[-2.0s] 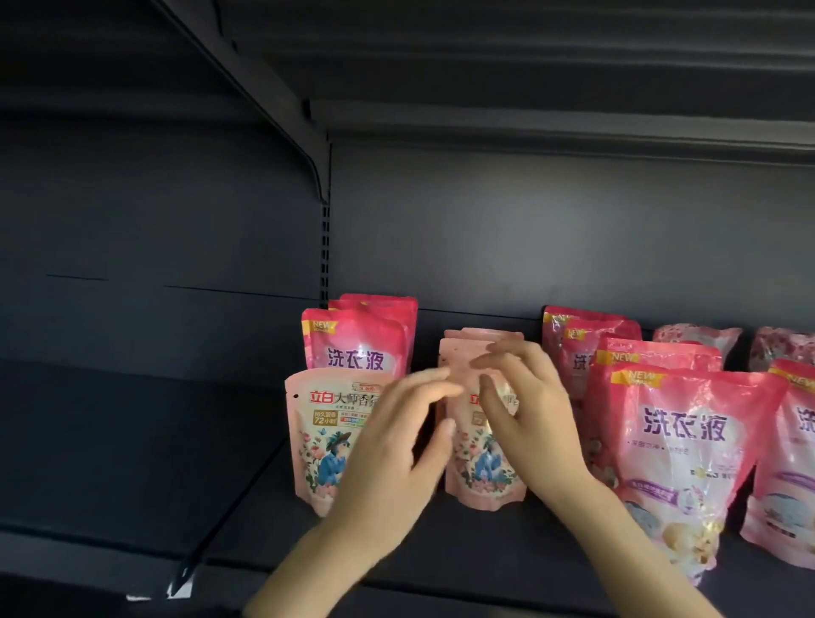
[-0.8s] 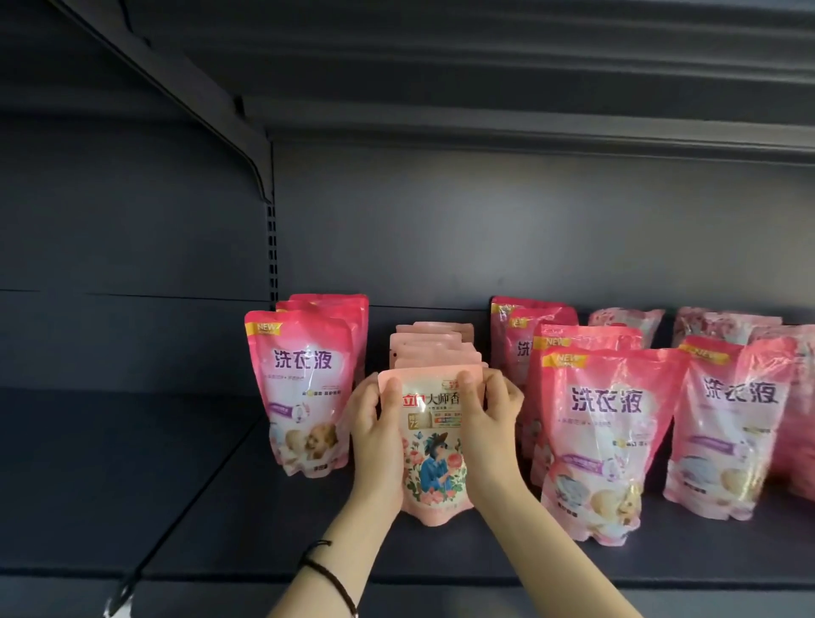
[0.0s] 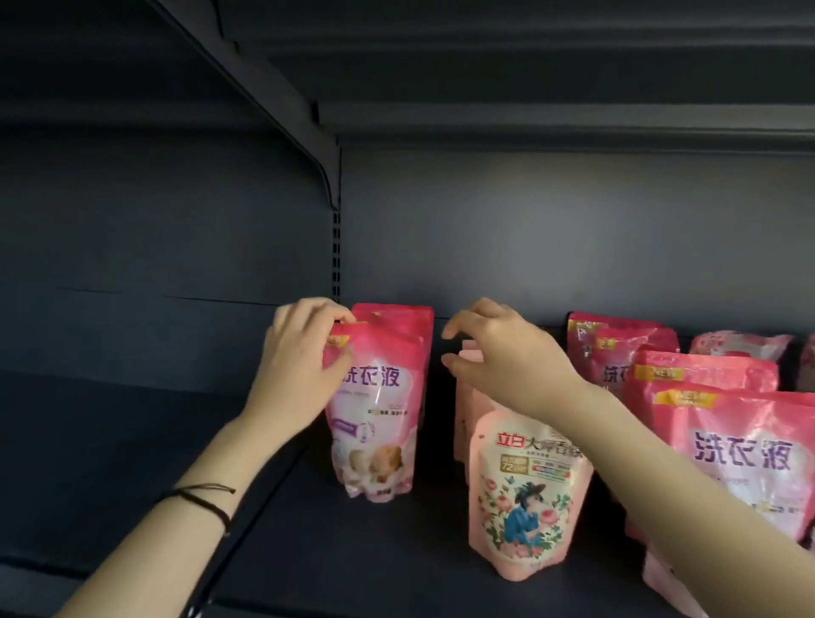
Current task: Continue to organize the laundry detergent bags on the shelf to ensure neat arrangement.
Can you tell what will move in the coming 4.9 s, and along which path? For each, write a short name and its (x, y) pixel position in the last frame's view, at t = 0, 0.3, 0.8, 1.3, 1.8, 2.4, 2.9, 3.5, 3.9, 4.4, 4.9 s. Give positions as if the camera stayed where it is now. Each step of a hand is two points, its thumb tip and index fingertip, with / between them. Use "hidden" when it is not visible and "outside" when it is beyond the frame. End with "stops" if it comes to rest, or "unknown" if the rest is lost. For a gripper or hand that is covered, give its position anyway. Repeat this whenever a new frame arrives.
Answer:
bright pink baby detergent pouch: (374, 408) (361, 407) (321, 355) (533, 458) outside outside (758, 502) (810, 519) outside outside outside
left hand: (347, 346)/(353, 321) (335, 348)/(338, 336) (294, 251)/(301, 258) (461, 273)/(471, 294) (757, 378)/(783, 418) (747, 490)/(742, 461) (705, 460)/(704, 447) (743, 468)/(753, 444) outside outside (765, 322)/(747, 306)
right hand: (441, 351)/(440, 330) (409, 348)/(419, 347) (384, 274)/(391, 309) (622, 347)/(575, 396) outside outside outside/(798, 466) outside outside outside outside/(802, 312)

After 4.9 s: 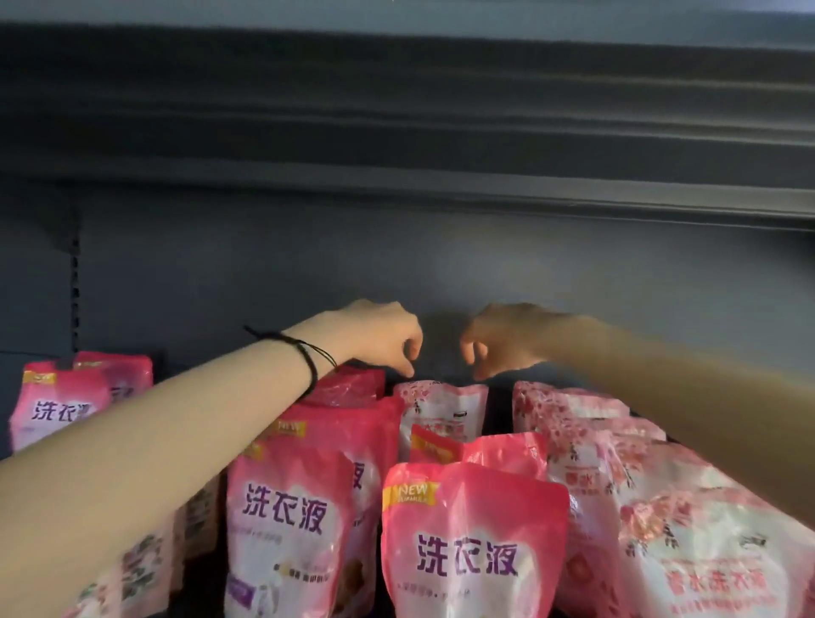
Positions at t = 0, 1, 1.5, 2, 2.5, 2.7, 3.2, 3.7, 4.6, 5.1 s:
pale pink perfumed detergent pouch: (441, 414) (503, 301) (723, 399) outside outside outside outside outside outside outside
left hand: (415, 373)/(415, 356) (463, 192)/(468, 197) (646, 207)/(666, 242) outside outside outside outside outside outside outside
right hand: (471, 376)/(466, 362) (530, 215)/(530, 221) (799, 230)/(790, 245) outside outside outside outside outside outside outside

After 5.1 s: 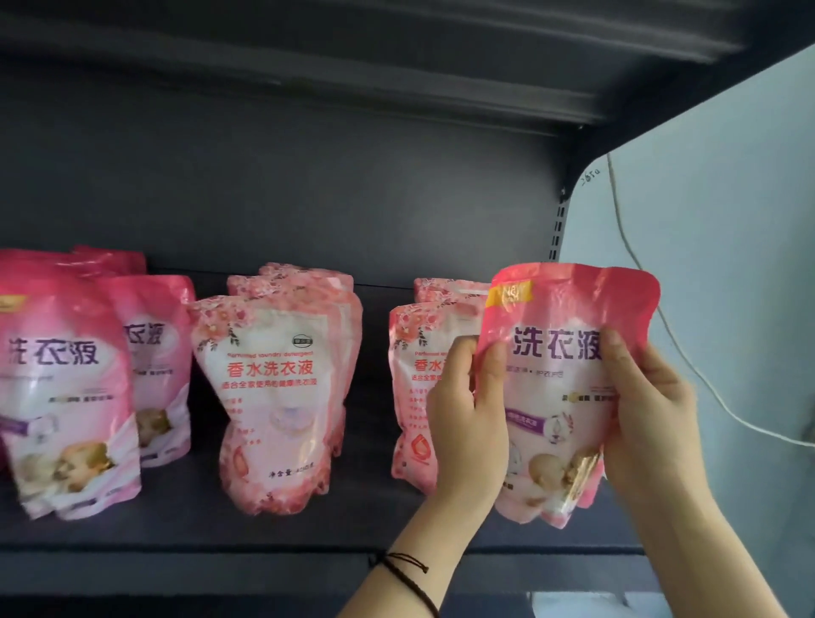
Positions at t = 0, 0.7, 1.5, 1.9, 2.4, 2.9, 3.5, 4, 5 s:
bright pink baby detergent pouch: (560, 392) outside outside outside (73, 373) (123, 375) (146, 364) stops
left hand: (503, 341)/(513, 363) outside outside outside (37, 327)/(49, 343) (65, 365)/(83, 342) (88, 351)/(102, 327) outside/(22, 355) outside
right hand: (608, 335)/(588, 333) outside outside (13, 328)/(47, 335) (145, 317)/(115, 316) (137, 369)/(167, 360) (160, 359)/(186, 354) (58, 367)/(88, 336) outside

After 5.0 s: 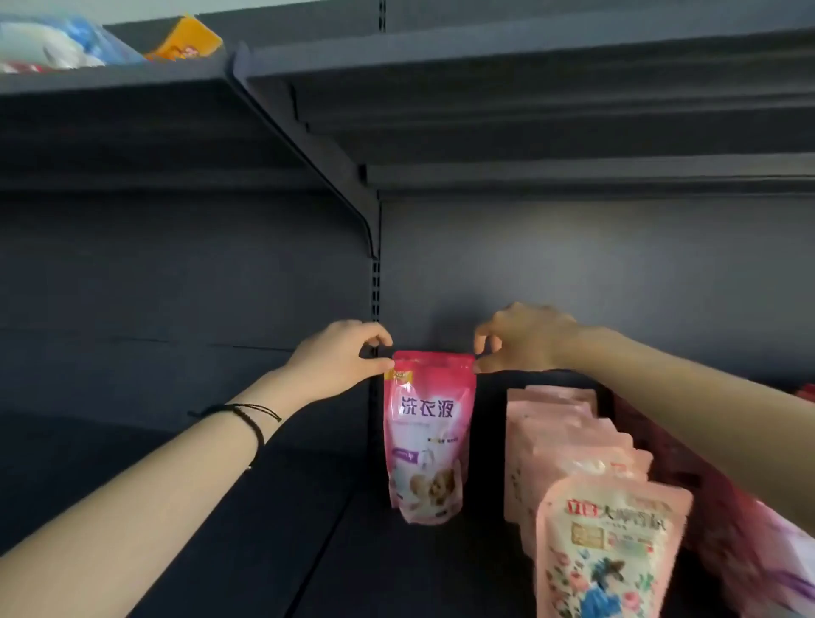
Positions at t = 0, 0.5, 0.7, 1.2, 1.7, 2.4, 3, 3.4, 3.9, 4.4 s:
bright pink baby detergent pouch: (428, 440) (424, 428) (405, 372) (446, 452) outside outside outside outside outside outside
left hand: (394, 360)/(392, 344) (399, 370)/(396, 371) (382, 306)/(384, 316) (395, 279)/(392, 320) (805, 380)/(812, 417) outside outside outside outside (559, 430)/(503, 399)
right hand: (468, 367)/(473, 356) (450, 371)/(453, 370) (433, 304)/(445, 308) (514, 380)/(481, 398) outside outside outside outside outside (705, 433)/(664, 387)

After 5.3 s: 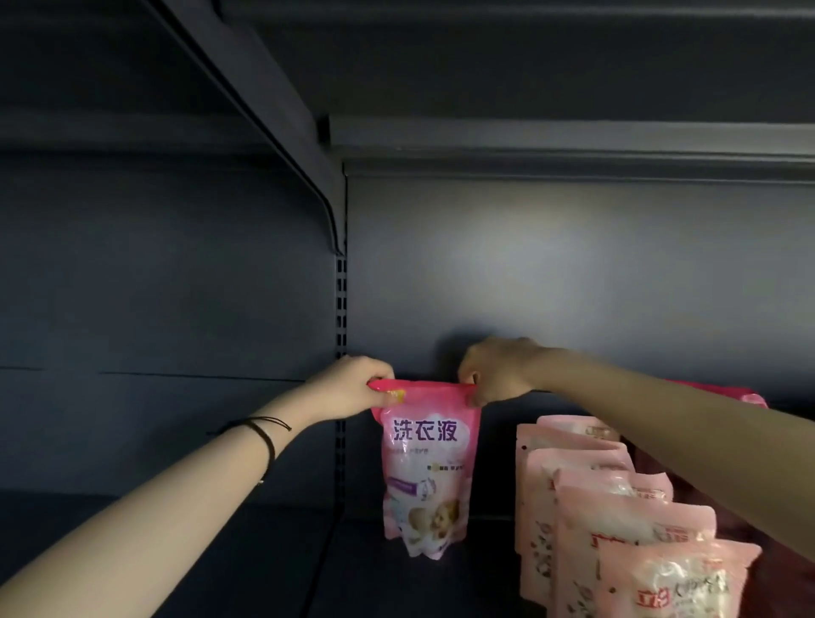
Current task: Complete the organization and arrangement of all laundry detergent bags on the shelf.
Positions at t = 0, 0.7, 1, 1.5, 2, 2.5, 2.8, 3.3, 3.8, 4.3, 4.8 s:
bright pink baby detergent pouch: (427, 465) (382, 415) (382, 508) outside outside outside outside outside outside outside outside
left hand: (404, 399)/(388, 403) (321, 285)/(336, 319) (298, 372)/(338, 440) (477, 441)/(497, 594) outside outside outside outside outside outside outside
right hand: (470, 399)/(478, 398) (442, 283)/(442, 295) (472, 299)/(473, 329) (766, 403)/(756, 453) outside outside outside outside outside outside outside

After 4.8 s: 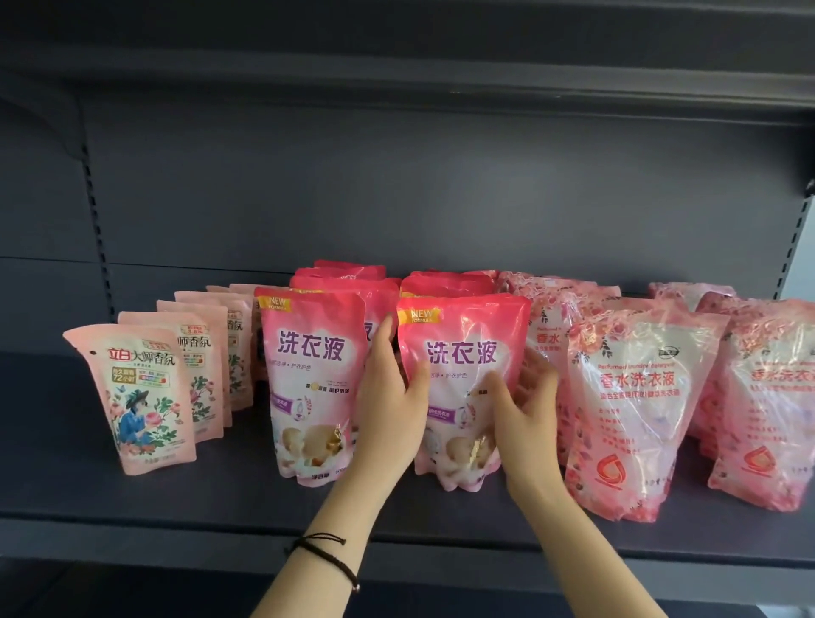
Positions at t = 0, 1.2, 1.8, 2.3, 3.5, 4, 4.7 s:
bright pink baby detergent pouch: (461, 389) (468, 332) stops
bright pink baby detergent pouch: hidden (450, 282) (438, 273) (436, 267) (436, 267) hidden hidden
bright pink baby detergent pouch: hidden (352, 261) (352, 261) (352, 261) (352, 261) (323, 260) (325, 277)
left hand: (427, 350)/(396, 308) (431, 270)/(438, 268) (408, 269)/(401, 266) (425, 268)/(420, 266) (389, 261)/(397, 255) (330, 237)/(327, 255) (317, 278)/(307, 275)
right hand: (490, 373)/(514, 347) (483, 274)/(474, 272) (454, 273)/(460, 270) (448, 276)/(457, 272) (457, 275)/(446, 261) (360, 277)/(361, 279) (339, 266)/(343, 271)

